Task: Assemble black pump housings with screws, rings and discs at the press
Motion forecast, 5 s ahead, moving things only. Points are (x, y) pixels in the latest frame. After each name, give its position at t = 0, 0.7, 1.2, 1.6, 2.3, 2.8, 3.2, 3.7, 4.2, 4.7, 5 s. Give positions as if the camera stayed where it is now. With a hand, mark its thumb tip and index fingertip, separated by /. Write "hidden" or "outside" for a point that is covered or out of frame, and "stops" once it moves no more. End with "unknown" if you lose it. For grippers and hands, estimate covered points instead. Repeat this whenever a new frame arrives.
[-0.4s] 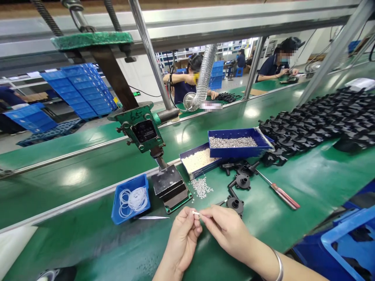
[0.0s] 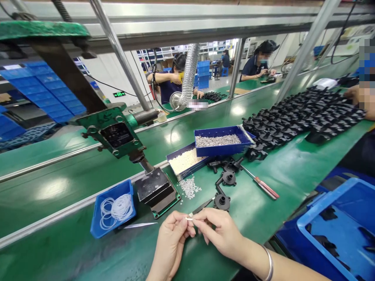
black pump cover with spout: (221, 201) (221, 201) (197, 230) (168, 219) (171, 211) (170, 213) (171, 212) (171, 224) (180, 225) (174, 215) (167, 220)
black pump body with white rotor: outside outside outside outside outside outside outside outside outside (165, 247) (170, 241)
small white shaft pin: (190, 219) (218, 202) (203, 221) (179, 191) (176, 208) (176, 209) (176, 210) hidden hidden hidden hidden
left hand: (188, 218)/(188, 220) (209, 229)/(211, 224) (211, 240)/(198, 206) (183, 219)/(169, 203) (180, 214)/(166, 198) (175, 217)/(167, 200) (174, 219)/(168, 200) (175, 232)/(177, 212) outside (186, 255)/(164, 214) (189, 248)/(165, 211)
right hand: (197, 222)/(193, 226) (223, 200)/(221, 205) (207, 218)/(205, 224) (182, 193)/(181, 198) (182, 212)/(180, 215) (185, 214)/(180, 213) (185, 216)/(177, 216) (177, 210)/(170, 217) (180, 218)/(175, 220) (173, 212)/(176, 211) (167, 220)/(173, 216)

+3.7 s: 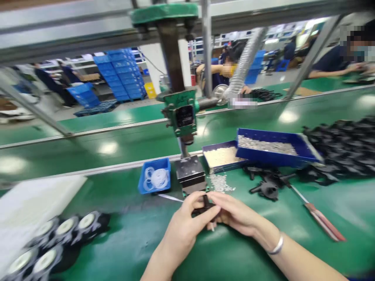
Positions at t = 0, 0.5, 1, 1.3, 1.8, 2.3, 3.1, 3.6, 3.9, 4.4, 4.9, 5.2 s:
black pump cover with spout: (206, 207) (210, 213) (209, 201) (200, 202) (205, 214) (207, 217) (189, 167) (192, 159) (192, 156) (195, 217) (209, 222) (210, 223)
black pump body with white rotor: (90, 223) (83, 233) (198, 223) (203, 221) (198, 223) (199, 228) (188, 179) (192, 165) (192, 164) (198, 229) (211, 231) (215, 233)
left hand: (207, 215)/(214, 199) (97, 235)/(106, 205) (208, 239)/(195, 196) (213, 235)/(196, 194) (214, 238)/(199, 198) (215, 239)/(206, 210) (201, 182)/(188, 163) (200, 168)/(189, 153) (200, 165)/(189, 151) (206, 225)/(198, 207) (215, 212)/(210, 210) (212, 211)/(209, 212)
right hand: (213, 198)/(203, 201) (213, 206)/(206, 205) (211, 198)/(212, 198) (202, 202)/(206, 201) (203, 217)/(208, 211) (204, 215)/(215, 216) unknown

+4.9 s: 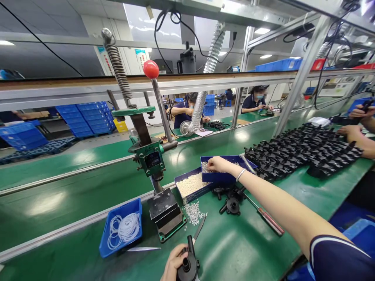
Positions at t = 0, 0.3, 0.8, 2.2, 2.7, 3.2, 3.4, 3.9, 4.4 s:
small silver screws: hidden (209, 167) (212, 166) (185, 225) (196, 255) stops
left hand: (192, 250)/(188, 251) (188, 250)/(187, 253) (191, 250)/(190, 251) (161, 234)/(168, 227) (166, 259)/(167, 260) (167, 264)/(170, 270) (170, 268)/(171, 275) (178, 265)/outside outside/(181, 272)
right hand: (206, 169)/(206, 168) (206, 167)/(207, 167) (207, 162)/(207, 164) (185, 227)/(189, 229) (202, 258)/(199, 261) (203, 259)/(195, 260) (202, 256)/(197, 258) (203, 256)/(197, 259) (204, 260)/(194, 256)

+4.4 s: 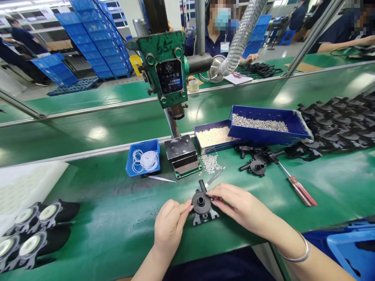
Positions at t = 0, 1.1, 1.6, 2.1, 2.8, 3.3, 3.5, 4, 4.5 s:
small silver screws: (207, 195) (205, 187) (180, 188) (204, 186) (209, 207) (206, 213) (205, 214) (201, 215) hidden
left hand: (187, 208)/(192, 203) (170, 193)/(175, 183) (181, 190)/(182, 177) (182, 186)/(182, 179) (198, 185)/(193, 185) (196, 189)/(199, 190) (196, 191)/(200, 191) (193, 190)/(198, 184) (194, 201)/(194, 195)
right hand: (217, 203)/(207, 197) (213, 194)/(206, 190) (185, 194)/(182, 197) (211, 187)/(207, 189) (218, 207)/(212, 211) (214, 215)/(209, 217) (213, 216)/(207, 219) (211, 221)/(200, 220) (218, 227)/(205, 222)

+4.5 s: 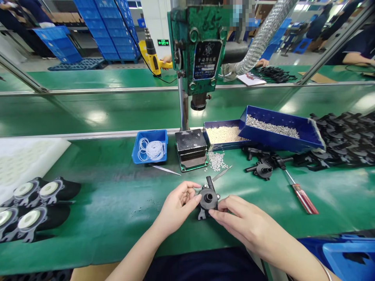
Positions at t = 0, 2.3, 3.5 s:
black pump cover with spout: (208, 198) outside hidden
black pump body with white rotor: (206, 209) outside hidden
right hand: (224, 223)/(210, 217) outside (310, 174)/(301, 174)

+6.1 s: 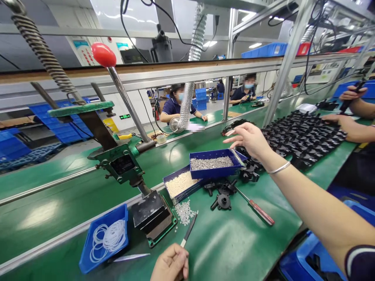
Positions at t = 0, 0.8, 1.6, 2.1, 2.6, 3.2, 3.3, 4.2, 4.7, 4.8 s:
small white shaft pin: hidden (166, 247) (167, 251) (163, 257) (166, 256) (165, 262) (164, 265) stops
green hand press with red-knobbed lever: (122, 165) (122, 165) (122, 165) (122, 165) (109, 170) (96, 173) (100, 172) stops
small blue bin of white rings: (105, 238) (105, 238) (105, 238) (105, 238) (105, 238) (122, 225) (120, 228) stops
black metal press block: (148, 211) (148, 211) (148, 211) (148, 211) (145, 212) (137, 214) (136, 214) (140, 212) (145, 209) (146, 208)
right hand: (234, 129)/(237, 132) (168, 251)/(175, 256) (168, 250)/(173, 258) (166, 258)/(170, 261) (167, 258)/(173, 263) (168, 265)/(171, 268) (168, 267)/(171, 270) (169, 268)/(172, 271) stops

